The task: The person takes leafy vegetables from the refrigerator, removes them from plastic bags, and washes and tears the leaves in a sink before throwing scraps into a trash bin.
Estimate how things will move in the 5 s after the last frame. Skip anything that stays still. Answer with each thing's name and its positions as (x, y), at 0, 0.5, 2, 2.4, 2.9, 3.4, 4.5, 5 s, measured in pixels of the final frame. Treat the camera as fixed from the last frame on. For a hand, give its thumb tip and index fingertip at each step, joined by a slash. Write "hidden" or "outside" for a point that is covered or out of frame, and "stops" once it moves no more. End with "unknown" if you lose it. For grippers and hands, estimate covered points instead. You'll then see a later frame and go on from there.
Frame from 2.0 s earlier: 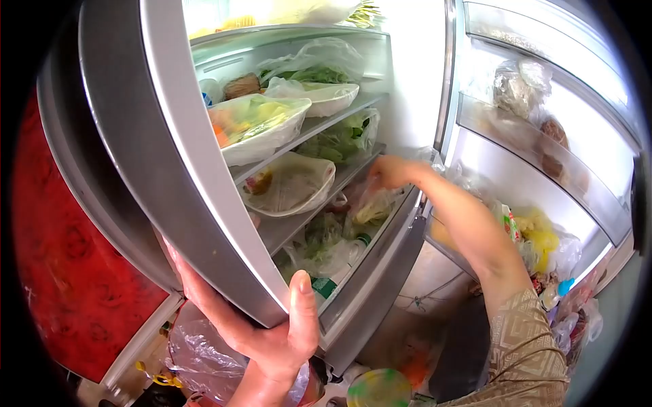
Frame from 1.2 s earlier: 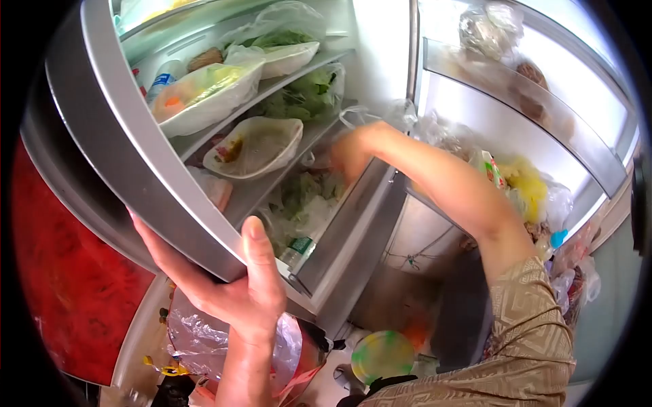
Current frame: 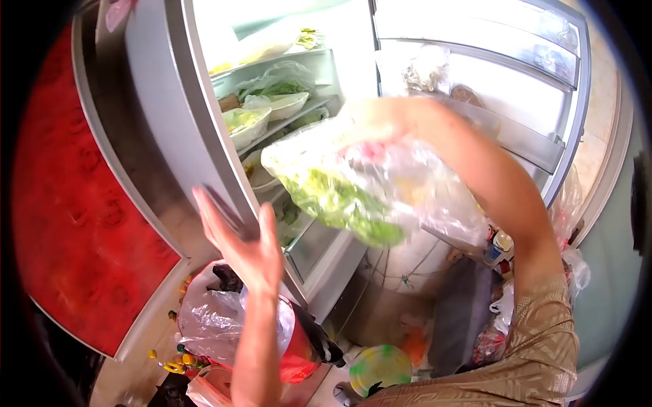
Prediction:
small clear plastic bag of greens: (369, 188) (350, 377) hidden hidden hidden hidden outside outside
large clear plastic bag of leafy greens: (309, 119) (309, 119) (309, 119) (309, 119) (303, 133) (333, 128) outside outside
translucent refrigerator drawer: (314, 244) (314, 244) (329, 210) (310, 196) stops
left hand: (270, 209)/(198, 194) (312, 379)/(317, 367) (192, 401)/(180, 392) (274, 255)/(220, 226) (272, 228)/(225, 209) unknown
right hand: (329, 152)/(341, 161) (383, 337)/(359, 306) (311, 237)/(328, 218) (313, 168)/(326, 162) (311, 118)/(324, 109) (361, 100)/(358, 98) (441, 343)/(438, 348) outside

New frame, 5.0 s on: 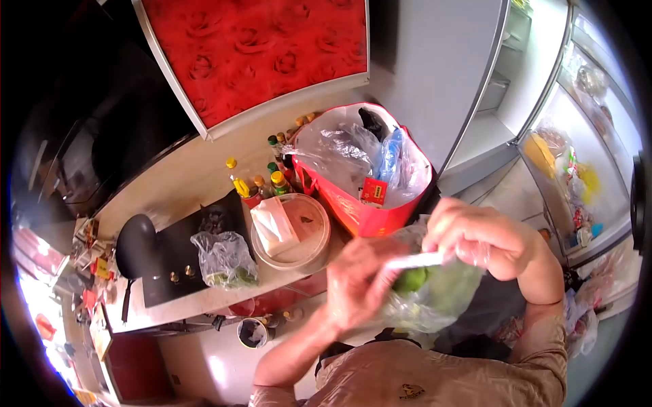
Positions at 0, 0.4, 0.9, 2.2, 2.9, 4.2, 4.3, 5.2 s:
large clear plastic bag of leafy greens: (428, 280) (301, 193) (316, 204) (319, 234) (322, 199) (303, 210) (308, 216) (314, 222)
left hand: (400, 263)/(402, 253) (228, 127)/(250, 127) (271, 149)/(271, 145) (297, 126)/(299, 123) (287, 147)/(285, 138) (277, 190)/(298, 187) (285, 196)/(296, 192) (296, 189)/(303, 192)
right hand: (460, 247)/(451, 256) (386, 249)/(371, 241) (349, 270)/(334, 257) (312, 197)/(315, 184) (321, 155)/(318, 139) (294, 240)/(300, 193) (301, 207)/(296, 190) (311, 169)/(297, 179)

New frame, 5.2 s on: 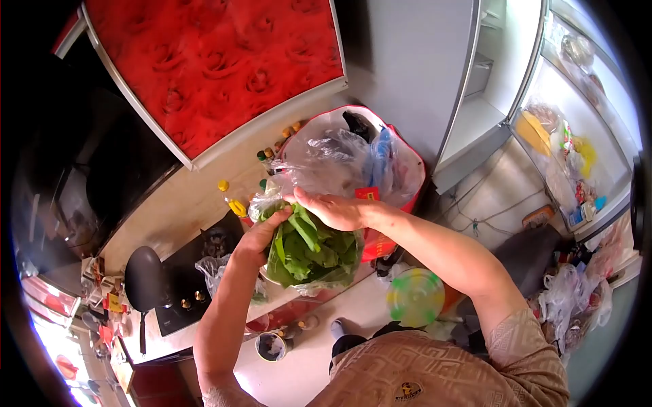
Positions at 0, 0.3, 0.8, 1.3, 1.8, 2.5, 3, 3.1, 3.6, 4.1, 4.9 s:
large clear plastic bag of leafy greens: (311, 239) (314, 236) (319, 230) (326, 239) (327, 234) (308, 242) (300, 243) (297, 241) (293, 240) (312, 240) (314, 245)
bunch of pale-stemmed leafy greens: (290, 244) (284, 248) (283, 248) (270, 247) (269, 256) (184, 281) (199, 308) (205, 304) (239, 280) (234, 283) (230, 286)
left hand: (288, 209)/(296, 210) (290, 233)/(294, 222) (299, 265)/(294, 240) (277, 261)/(274, 236) (260, 276)/(259, 242) (175, 308)/(173, 278) (195, 316)/(193, 303) (199, 308)/(199, 298) (231, 277)/(222, 281) (232, 292)/(226, 297) (295, 259)/(298, 228)
right hand: (297, 191)/(287, 199) (293, 165)/(288, 176) (293, 144)/(290, 161) (294, 203)/(289, 195) (315, 185)/(310, 182) (296, 202)/(284, 184) (281, 195)/(284, 182) (280, 187)/(288, 183) (283, 210)/(290, 201) (310, 220)/(303, 188) (318, 233)/(308, 207)

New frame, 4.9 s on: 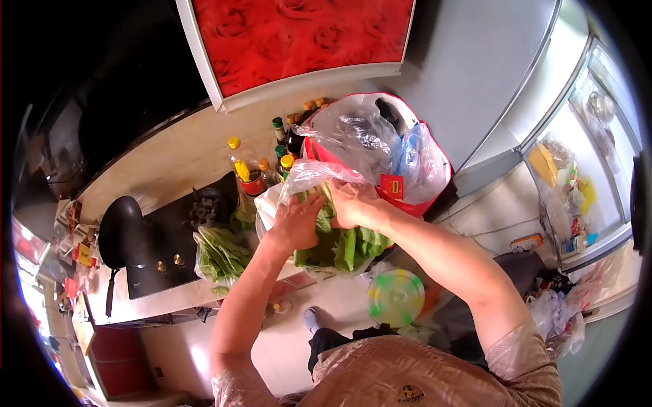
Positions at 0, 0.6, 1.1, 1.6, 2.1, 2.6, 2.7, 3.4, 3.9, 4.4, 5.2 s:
large clear plastic bag of leafy greens: (334, 222) (325, 218) (314, 214) (332, 210) (335, 211) (340, 200) (340, 196) (333, 210) (327, 215) (307, 217) (290, 208)
bunch of broad green leaves: hidden hidden hidden hidden hidden (346, 206) (346, 199) (293, 220) (310, 240) (301, 228) (214, 252)
left hand: (311, 233)/(319, 201) (301, 213)/(296, 198) (287, 204)/(278, 179) (335, 240)/(326, 210) (315, 218)/(313, 202) (291, 208)/(290, 187) (287, 202)/(289, 184) (256, 196)/(285, 193) (278, 241)/(276, 220) (297, 252)/(274, 216) (203, 254)/(181, 245)
right hand: (343, 210)/(335, 181) (349, 189)/(341, 158) (323, 182)/(330, 167) (308, 158)/(318, 141) (319, 174)/(327, 154) (331, 174)/(333, 140) (335, 168)/(333, 139) (312, 140)/(300, 160) (292, 153)/(293, 161) (296, 189)/(305, 205) (294, 153)/(289, 151)

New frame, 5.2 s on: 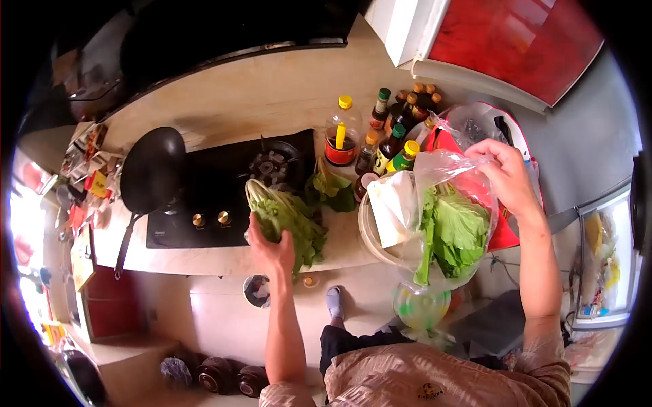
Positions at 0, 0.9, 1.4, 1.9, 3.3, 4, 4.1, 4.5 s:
large clear plastic bag of leafy greens: (451, 222) (480, 207) (489, 194) (497, 224) (515, 257) (545, 296) (548, 302) (580, 279)
single leafy green stalk: (330, 189) (330, 189) (335, 190) (308, 242) hidden hidden hidden hidden
left hand: (283, 231)/(252, 213) (283, 209)/(262, 202) (322, 170)/(318, 171) (297, 218)/(307, 196) (513, 212)/(535, 176) (554, 347)/(563, 344) (546, 353)/(558, 350) (564, 304)/(570, 304)
right hand: (477, 165)/(470, 159) (489, 195)/(490, 179) (496, 187)/(501, 175) (496, 168)/(496, 164) (547, 230)/(549, 223) (525, 319)/(503, 308) (532, 319)/(517, 304) (554, 303)/(573, 288)

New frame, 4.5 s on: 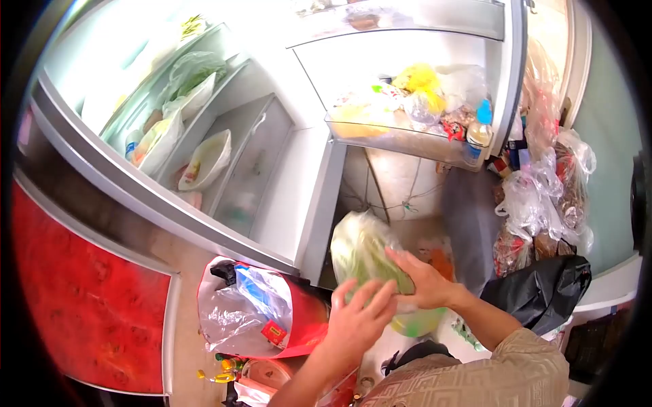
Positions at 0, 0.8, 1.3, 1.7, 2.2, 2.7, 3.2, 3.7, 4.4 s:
large clear plastic bag of leafy greens: (369, 256) (392, 248) (253, 104) (231, 102) (199, 115) hidden hidden hidden hidden
refrigerator door: (407, 61) (407, 61) (407, 61) (407, 61) (410, 43) (358, 124) (277, 223) outside outside
left hand: (387, 310)/(393, 298) (386, 273)/(386, 219) (234, 218)/(174, 228) (228, 224)/(178, 234) (228, 227)/(179, 234) (292, 358)/(242, 350) outside outside outside
right hand: (397, 295)/(396, 241) (407, 255)/(406, 229) (264, 89)/(265, 94) (230, 92)/(253, 84) (522, 71)/(536, 67) (526, 99)/(522, 108) (239, 193)/(247, 144) outside outside

